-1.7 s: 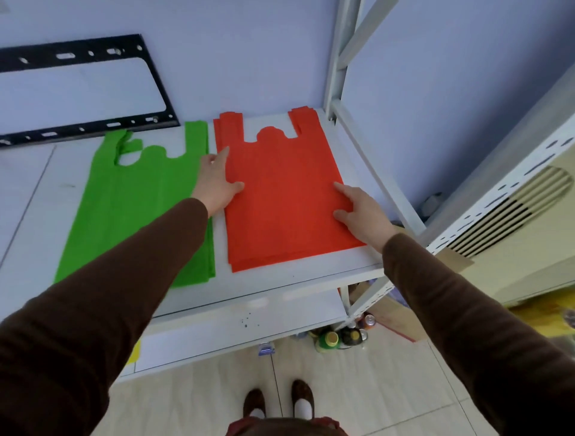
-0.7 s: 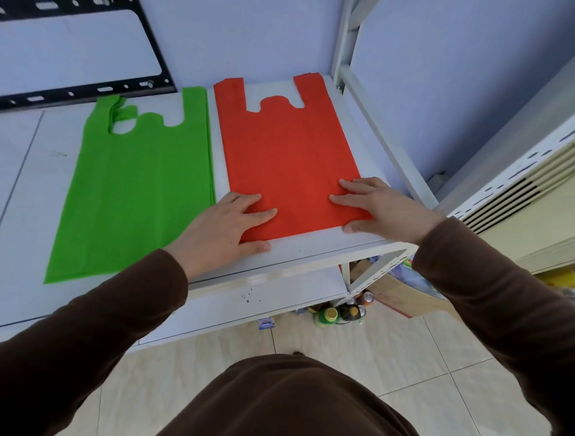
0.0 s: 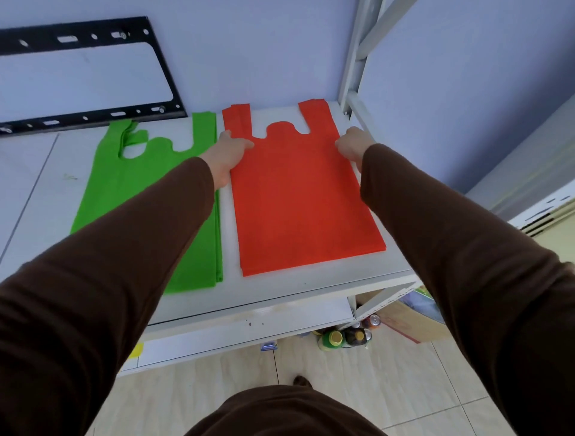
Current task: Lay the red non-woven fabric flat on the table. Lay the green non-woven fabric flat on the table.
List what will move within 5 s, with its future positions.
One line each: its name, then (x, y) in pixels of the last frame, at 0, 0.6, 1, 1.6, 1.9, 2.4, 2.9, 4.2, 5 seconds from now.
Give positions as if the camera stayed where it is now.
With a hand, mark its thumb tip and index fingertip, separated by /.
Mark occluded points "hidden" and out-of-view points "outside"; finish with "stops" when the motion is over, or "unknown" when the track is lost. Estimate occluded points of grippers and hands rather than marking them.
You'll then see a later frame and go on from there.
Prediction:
red non-woven bag stack: (296, 191) (297, 194) (298, 192) (296, 189) (297, 189) (305, 182) stops
green non-woven bag stack: (139, 184) (139, 184) (139, 184) (139, 184) (139, 184) (139, 184) (161, 211) (162, 206) (173, 201)
left hand: (253, 145)/(232, 133) (254, 135)/(242, 130) (261, 159)/(248, 137) (280, 272)/(288, 238) (281, 274)/(284, 232) (261, 260)/(262, 224) (95, 238)/(84, 198) (87, 318)/(120, 257) (98, 302)/(122, 251)
right hand: (344, 149)/(344, 147) (348, 137)/(342, 129) (344, 148)/(340, 129) (351, 261)/(339, 230) (350, 264)/(343, 225) (315, 250)/(308, 216) (188, 220)/(207, 191) (162, 303)/(164, 251) (178, 288)/(181, 245)

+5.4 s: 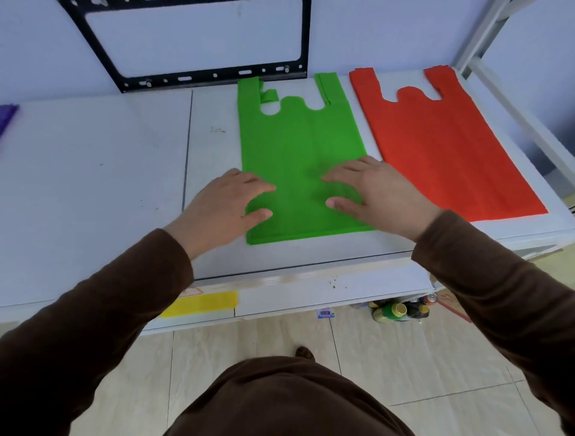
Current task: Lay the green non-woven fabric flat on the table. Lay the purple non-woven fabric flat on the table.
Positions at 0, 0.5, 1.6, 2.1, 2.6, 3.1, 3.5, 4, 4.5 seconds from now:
purple non-woven bag stack: (5, 117) (5, 117) (5, 117) outside outside outside outside outside outside
left hand: (267, 210)/(270, 183) (0, 221)/(15, 195) outside outside outside outside outside outside outside
right hand: (324, 203)/(321, 179) (106, 219)/(117, 196) outside outside outside outside outside outside outside

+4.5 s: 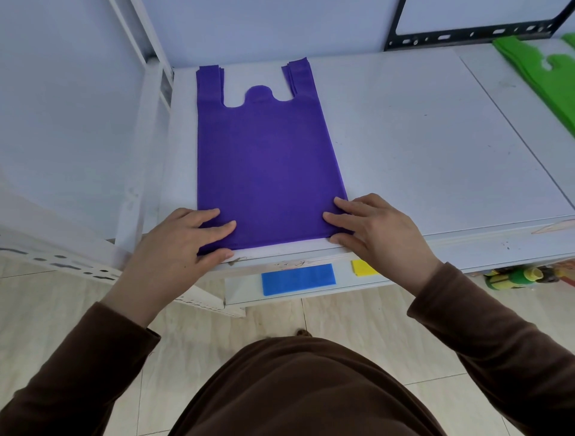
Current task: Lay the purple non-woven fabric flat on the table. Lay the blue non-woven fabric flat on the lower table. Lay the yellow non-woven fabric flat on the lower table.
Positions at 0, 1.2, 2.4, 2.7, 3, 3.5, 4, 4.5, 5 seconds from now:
purple non-woven bag stack: (268, 162) (270, 195) hidden hidden hidden hidden hidden hidden hidden
blue non-woven bag stack: (298, 279) (298, 279) (298, 279) (293, 247) (293, 247) (295, 248) (294, 247) (294, 247) (298, 242)
left hand: (233, 246)/(233, 219) (230, 306)/(229, 260) (274, 266)/(273, 249) (274, 253)/(270, 237) (279, 266)/(276, 248) (283, 294)/(287, 276) (280, 292)/(284, 278) (285, 293)/(288, 278) (354, 272)/(349, 254)
right hand: (334, 237)/(330, 217) (351, 282)/(350, 247) (329, 281)/(328, 261) (323, 282)/(323, 263) (322, 283)/(321, 261) (322, 286)/(318, 268) (320, 286)/(317, 267) (327, 288)/(324, 268) (407, 271)/(406, 255)

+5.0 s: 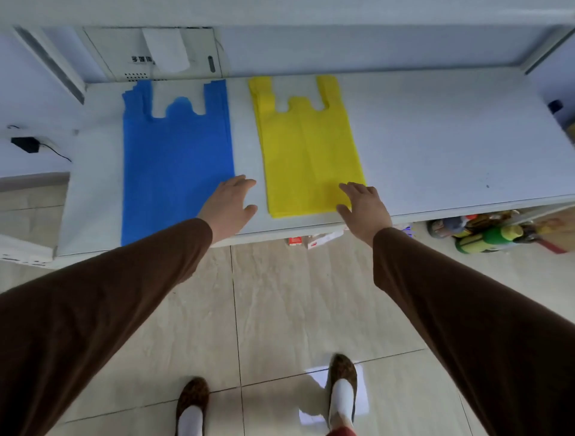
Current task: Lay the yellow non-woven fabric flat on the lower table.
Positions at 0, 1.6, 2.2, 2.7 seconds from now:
left hand: (255, 202)/(252, 177) (267, 123)/(258, 118) (303, 216)/(307, 191) (302, 214)/(305, 192)
right hand: (341, 206)/(343, 184) (344, 117)/(350, 109) (352, 210)/(344, 191) (353, 209)/(344, 195)

